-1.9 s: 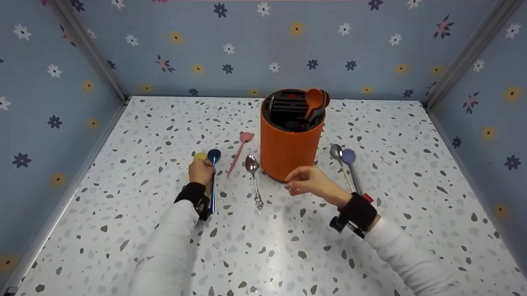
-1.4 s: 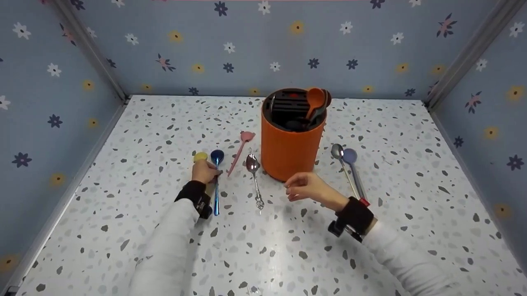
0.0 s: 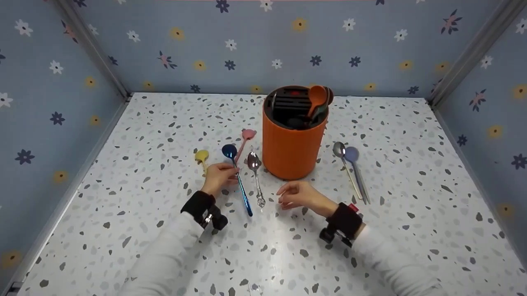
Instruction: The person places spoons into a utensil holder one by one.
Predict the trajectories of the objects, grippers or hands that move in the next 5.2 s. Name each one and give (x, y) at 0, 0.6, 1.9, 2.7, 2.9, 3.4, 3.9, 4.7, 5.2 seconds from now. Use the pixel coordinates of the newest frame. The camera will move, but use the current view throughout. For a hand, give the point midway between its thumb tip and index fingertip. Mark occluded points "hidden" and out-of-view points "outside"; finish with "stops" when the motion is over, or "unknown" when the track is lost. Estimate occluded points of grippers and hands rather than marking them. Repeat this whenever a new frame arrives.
shiny blue metal spoon: (240, 180) (252, 184) (264, 178) (270, 148) (273, 137) (281, 112) (286, 81) (293, 50) (287, 59)
left hand: (232, 165) (244, 170) (256, 164) (263, 133) (267, 123) (275, 100) (282, 73) (290, 44) (284, 51)
right hand: (274, 194) (265, 198) (265, 199) (270, 172) (272, 163) (279, 142) (282, 118) (282, 85) (280, 87)

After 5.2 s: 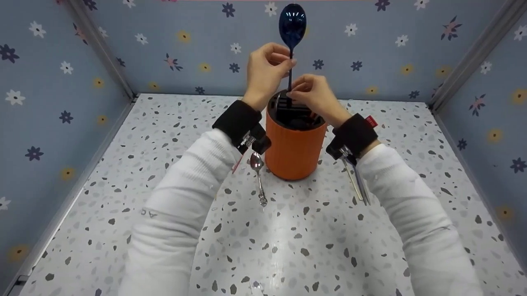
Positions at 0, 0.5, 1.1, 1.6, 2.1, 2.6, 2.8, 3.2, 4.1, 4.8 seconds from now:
shiny blue metal spoon: (291, 62) (287, 78) (283, 103) (281, 111) stops
yellow plastic spoon: (214, 186) (214, 186) (214, 186) (214, 186) (214, 186) (214, 186) (214, 186) (214, 186) (210, 170) (215, 171)
left hand: (288, 54) (283, 66) (273, 69) (243, 83) (230, 103) (219, 121) (213, 130) (208, 144) (203, 160) (206, 167)
right hand: (283, 88) (282, 89) (286, 91) (289, 93) (278, 110) (273, 137) (277, 148) (283, 159) (286, 179) (286, 186)

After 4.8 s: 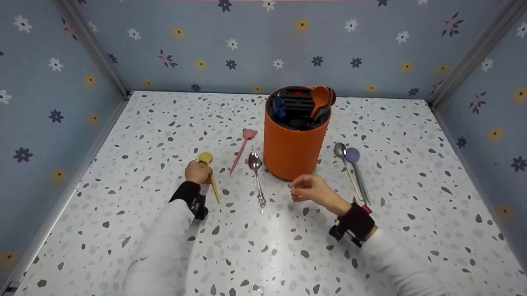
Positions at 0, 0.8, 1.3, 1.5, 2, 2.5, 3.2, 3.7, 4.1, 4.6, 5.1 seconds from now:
yellow plastic spoon: (212, 178) (225, 185) (240, 188) (248, 191) (263, 194) (273, 191) (278, 179) (281, 157) (280, 137) (279, 99) (279, 81)
left hand: (203, 168) (218, 174) (234, 176) (242, 179) (257, 181) (267, 180) (272, 167) (274, 145) (275, 124) (273, 88) (274, 72)
right hand: (285, 186) (285, 191) (282, 196) (279, 197) (275, 201) (273, 206) (275, 194) (277, 174) (277, 154) (274, 119) (275, 101)

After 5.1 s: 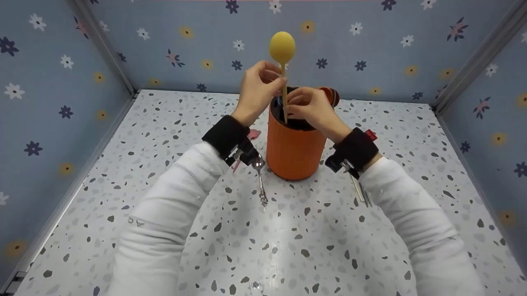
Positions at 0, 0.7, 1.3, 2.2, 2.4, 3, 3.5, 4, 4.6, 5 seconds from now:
yellow plastic spoon: (284, 81) (282, 85) (285, 98) (290, 117) stops
lavender plastic spoon: (366, 194) (366, 194) (366, 194) (366, 194) (366, 194) (366, 194) (366, 194) (366, 194) (355, 172) (354, 172)
left hand: (279, 73) (276, 74) (266, 87) (252, 128) (253, 139) (260, 165) (271, 179) (278, 188) (282, 195) (281, 199)
right hand: (279, 101) (279, 100) (279, 107) (276, 143) (276, 155) (293, 170) (325, 163) (348, 158) (352, 164) (351, 167)

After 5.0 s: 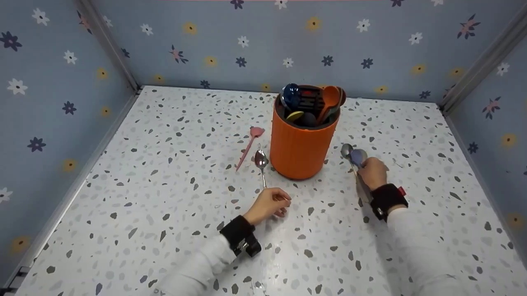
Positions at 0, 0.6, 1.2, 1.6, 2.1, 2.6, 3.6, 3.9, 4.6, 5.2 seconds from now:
lavender plastic spoon: (365, 177) (366, 177) (348, 185) (333, 194) (322, 199) (323, 190) (345, 115) (347, 97) (345, 79) (332, 107)
left hand: (284, 198) (286, 199) (291, 201) (299, 202) (308, 207) (311, 202) (327, 134) (328, 115) (326, 96) (320, 104)
right hand: (356, 167) (360, 165) (342, 171) (328, 179) (317, 183) (320, 172) (342, 101) (345, 81) (342, 65) (339, 93)

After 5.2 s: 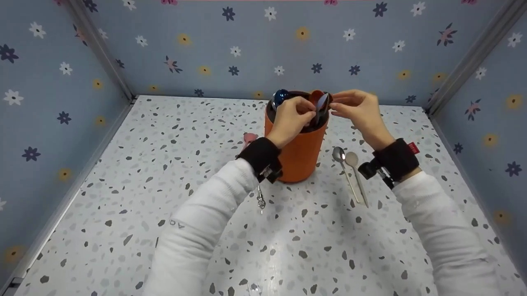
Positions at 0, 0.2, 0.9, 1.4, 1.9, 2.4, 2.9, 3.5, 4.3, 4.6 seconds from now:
beige plastic spoon: (358, 178) (358, 178) (358, 178) (358, 178) (358, 178) (357, 177) (356, 177) (351, 178) (331, 185) (325, 189)
left hand: (309, 108) (308, 114) (302, 143) (291, 161) (290, 177) (292, 188) (293, 195) (294, 197) (294, 200) (296, 201)
right hand: (326, 97) (330, 103) (348, 122) (356, 140) (356, 156) (351, 165) (349, 169) (346, 168) (327, 175) (321, 178)

